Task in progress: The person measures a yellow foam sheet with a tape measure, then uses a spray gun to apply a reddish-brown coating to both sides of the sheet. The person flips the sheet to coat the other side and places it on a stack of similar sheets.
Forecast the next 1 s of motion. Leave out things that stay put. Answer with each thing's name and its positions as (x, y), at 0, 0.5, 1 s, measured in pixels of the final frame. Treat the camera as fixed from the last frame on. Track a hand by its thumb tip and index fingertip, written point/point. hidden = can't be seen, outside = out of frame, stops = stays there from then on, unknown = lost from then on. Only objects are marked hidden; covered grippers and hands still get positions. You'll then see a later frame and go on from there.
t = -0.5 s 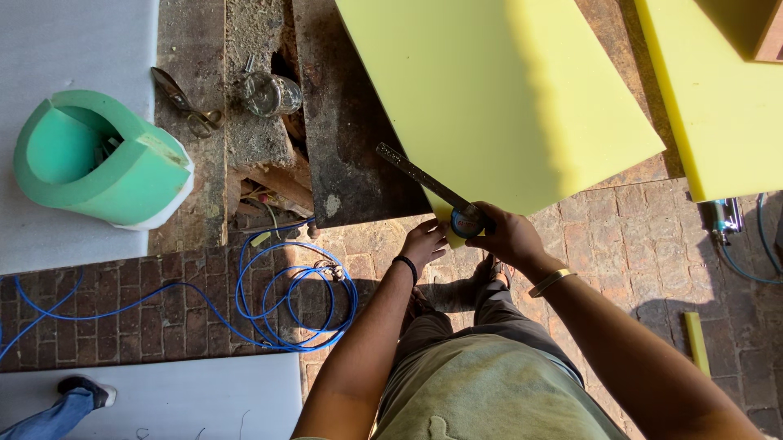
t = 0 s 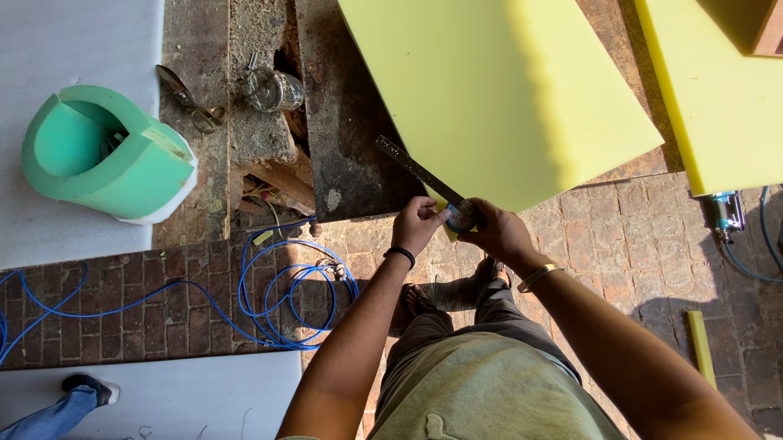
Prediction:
dark hacksaw blade: (426, 175) (500, 170) (466, 231)
left hand: (448, 213)/(435, 202) (458, 216)/(452, 192) (470, 214)/(466, 194)
right hand: (459, 239)/(469, 202) (555, 227)/(551, 216) (502, 230)/(495, 225)

